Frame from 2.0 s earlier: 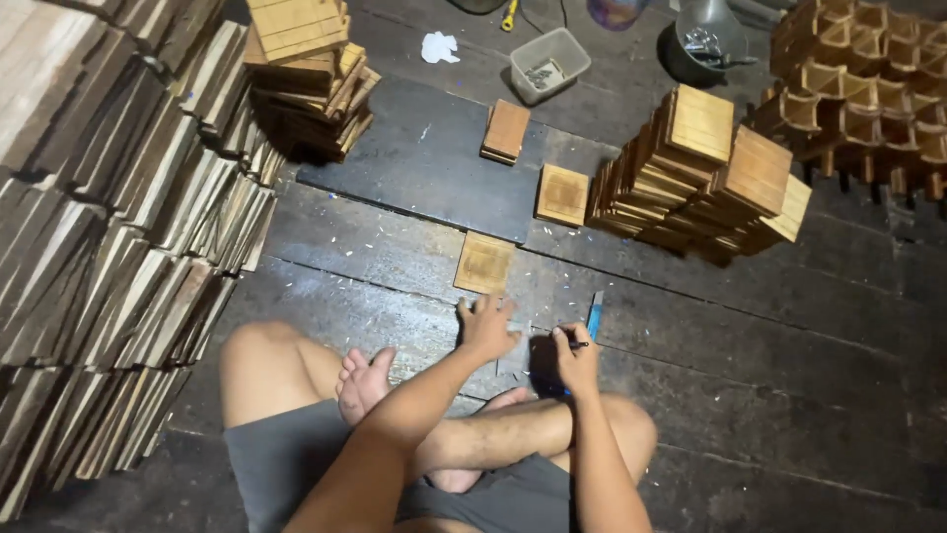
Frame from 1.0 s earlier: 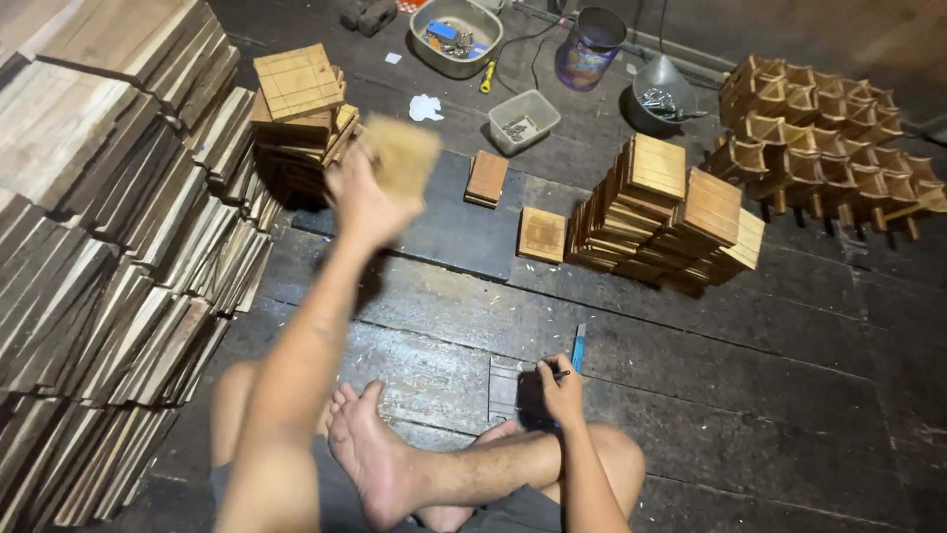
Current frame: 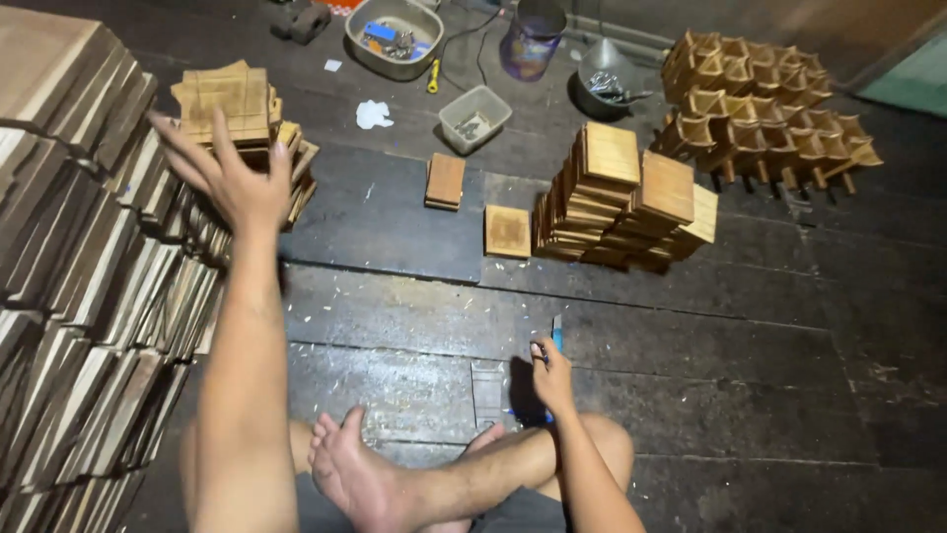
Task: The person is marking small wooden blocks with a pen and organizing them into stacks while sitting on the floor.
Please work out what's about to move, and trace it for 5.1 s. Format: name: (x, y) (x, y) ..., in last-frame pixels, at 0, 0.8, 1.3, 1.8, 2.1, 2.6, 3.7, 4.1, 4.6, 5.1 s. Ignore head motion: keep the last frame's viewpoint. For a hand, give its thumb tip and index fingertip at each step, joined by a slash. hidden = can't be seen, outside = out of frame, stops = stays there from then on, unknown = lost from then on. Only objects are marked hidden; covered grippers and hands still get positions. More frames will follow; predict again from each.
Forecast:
square wooden block with brown patch: (507, 230) (505, 229) (488, 274) (440, 309) stops
gray marking template: (488, 392) (488, 392) (488, 392) (485, 388) (483, 385) (479, 380) (444, 307) stops
blue pen: (540, 352) (514, 248) (505, 291) (450, 324) (458, 318) (483, 354) (446, 323) (451, 327) (458, 332) (455, 335)
left hand: (277, 145)/(212, 98) (416, 364)/(408, 326) (419, 363)/(409, 324) (419, 359)/(407, 324) (419, 361)/(406, 320) (418, 360)/(405, 317) (422, 336)/(412, 310) (433, 340)/(429, 313) (435, 341)/(435, 317) (437, 342)/(442, 321)
right hand: (535, 347)/(530, 345) (489, 252)/(518, 244) (469, 305)/(507, 292) (426, 344)/(455, 327) (439, 344)/(462, 318) (460, 378)/(489, 351) (442, 332)/(450, 313) (446, 334)/(454, 319) (450, 340)/(458, 327) (452, 344)/(458, 336)

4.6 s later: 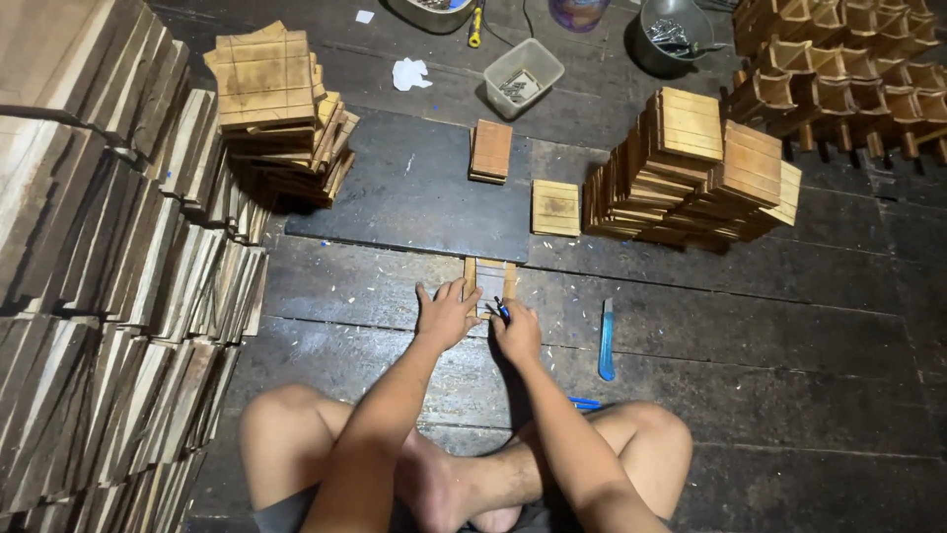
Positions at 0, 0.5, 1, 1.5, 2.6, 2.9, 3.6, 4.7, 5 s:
blue pen: (502, 309) (499, 313) (521, 309) (532, 286) (523, 287) (523, 305) (525, 295) (495, 270) (480, 283)
left hand: (479, 320)/(479, 294) (481, 321)/(485, 298) (489, 310)/(484, 293) (487, 295)/(491, 292) (486, 296)/(491, 296) (491, 297)/(492, 297) (492, 294)/(491, 301) (530, 324)/(517, 301) (519, 323)/(507, 293)
right hand: (494, 317)/(501, 304) (496, 322)/(502, 313) (520, 304)/(521, 311) (518, 278)/(525, 282) (513, 280)/(521, 287) (512, 299)/(521, 306) (515, 288)/(523, 294) (477, 281)/(493, 267) (466, 300)/(477, 285)

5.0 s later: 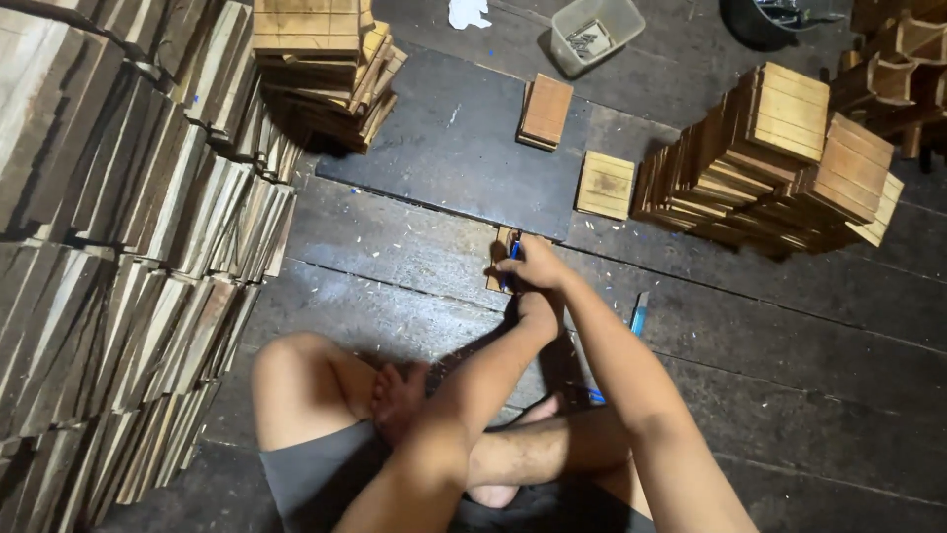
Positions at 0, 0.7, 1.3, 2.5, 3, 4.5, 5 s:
blue pen: (513, 252) (515, 247) (513, 233) (548, 224) (551, 330) (537, 307) (528, 310)
left hand: (548, 299)/(540, 266) (545, 310)/(535, 271) (544, 293)/(534, 256) (548, 304)/(528, 271) (517, 272)/(490, 228) stops
right hand: (496, 268)/(510, 253) (500, 265)/(512, 255) (498, 248)/(510, 236) (532, 224)/(544, 226) (539, 321)/(547, 322) (527, 293)/(535, 304) (520, 299)/(525, 308)

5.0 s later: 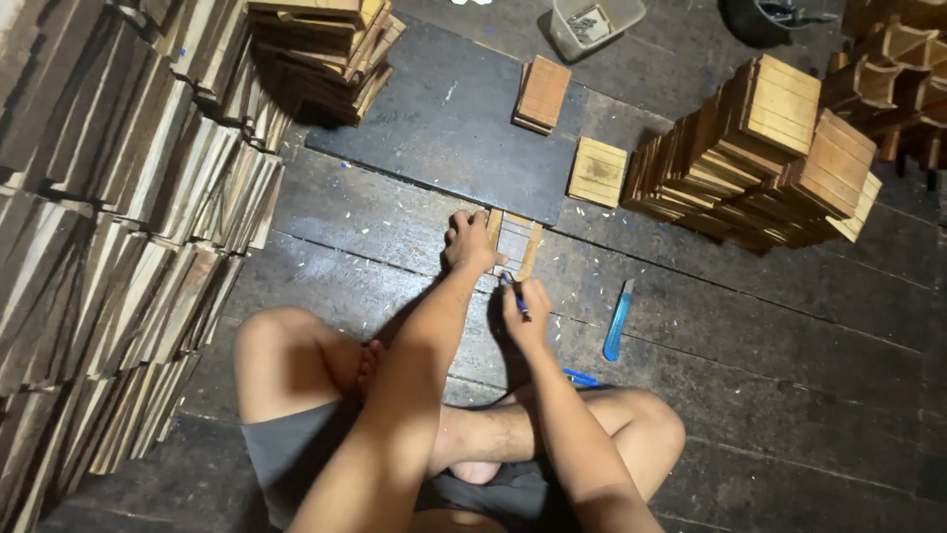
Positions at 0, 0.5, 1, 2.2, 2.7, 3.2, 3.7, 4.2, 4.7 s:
blue pen: (518, 298) (520, 297) (531, 300) (562, 213) (549, 213) (540, 219) (543, 202) (539, 215) (550, 199)
right hand: (511, 287)/(516, 296) (514, 288)/(520, 297) (526, 292)/(532, 300) (539, 220)/(546, 216) (535, 223)/(541, 217) (520, 216)/(528, 215) (535, 216)/(540, 210) (522, 215)/(530, 214) (537, 213)/(545, 208)

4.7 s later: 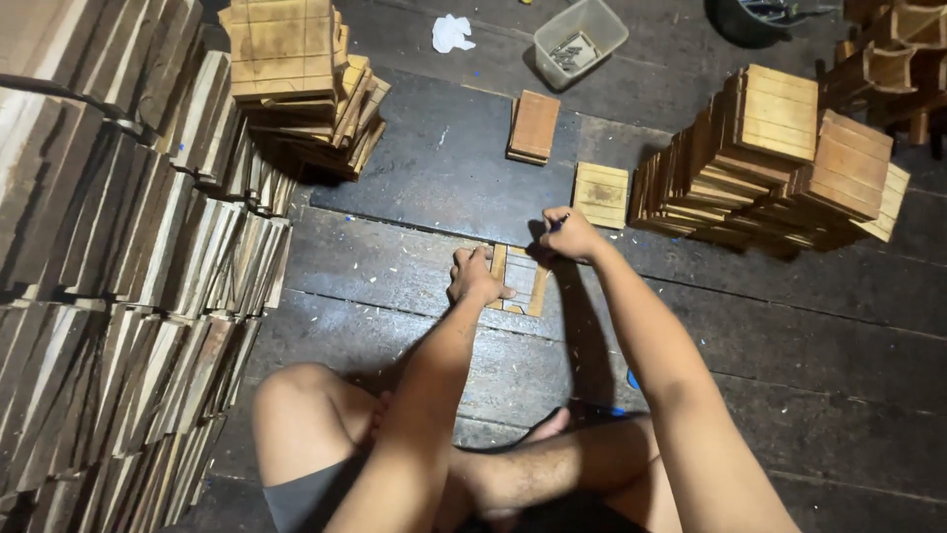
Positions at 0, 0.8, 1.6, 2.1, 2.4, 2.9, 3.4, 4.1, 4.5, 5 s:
square wooden block with brown patch: (518, 280) (518, 280) (518, 280) (518, 280) (518, 280) (508, 282) (518, 289) (420, 234) (298, 8) (295, 25)
gray marking template: (519, 278) (519, 278) (519, 278) (546, 341) hidden hidden hidden hidden hidden hidden
blue pen: (555, 225) (550, 239) (545, 235) (600, 355) (613, 351) (605, 348) (606, 347) stops
left hand: (514, 295)/(491, 259) (518, 296)/(494, 258) (520, 297)/(496, 259) (555, 336)/(541, 298) (563, 337)/(547, 300) (528, 318)/(492, 282) (528, 332)/(498, 312) (447, 268)/(398, 257) (380, 88)/(285, 13) (360, 112)/(286, 29)
right hand: (543, 240)/(551, 234) (532, 241)/(542, 242) (539, 246)/(542, 243) (592, 344)/(599, 353) (603, 335)/(607, 344) (594, 333)/(599, 342) (595, 334)/(601, 343) (591, 335)/(598, 345) (591, 331)/(601, 345) (598, 328)/(596, 327)

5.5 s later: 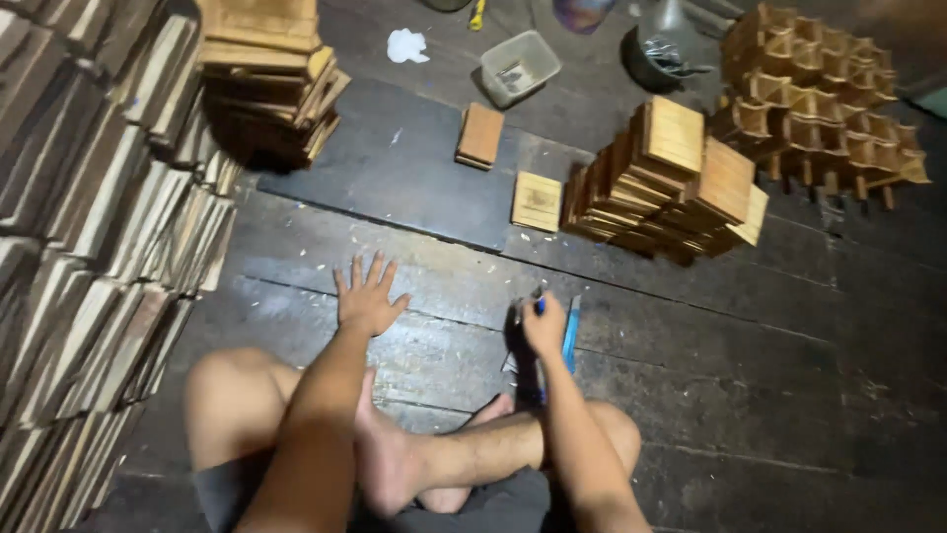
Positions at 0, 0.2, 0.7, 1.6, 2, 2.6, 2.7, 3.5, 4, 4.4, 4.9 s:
pale yellow lined wooden block: (537, 201) (537, 201) (539, 194) (469, 276) stops
gray marking template: hidden hidden hidden (525, 343) (525, 343) (516, 348) (519, 354) (471, 279) stops
blue pen: (539, 303) (544, 252) (542, 209) (481, 281) (473, 286) (515, 325) (519, 329) (477, 272) (484, 297) (486, 298) (519, 276)
left hand: (410, 296)/(393, 264) (410, 296)/(392, 264) (410, 296)/(394, 260) (408, 297)/(392, 263) (409, 296)/(393, 262) (459, 307)/(452, 284) (458, 307)/(452, 283) (455, 317)/(453, 277) (455, 308)/(455, 280) (459, 308)/(467, 280) (465, 283)/(471, 279)
right hand: (528, 301)/(534, 304) (530, 258)/(545, 253) (508, 207)/(555, 216) (455, 292)/(487, 288) (448, 306)/(478, 280) (492, 336)/(518, 317) (496, 344)/(525, 323) (454, 280)/(481, 265) (470, 312)/(486, 291) (469, 311)/(485, 292) (512, 269)/(515, 272)

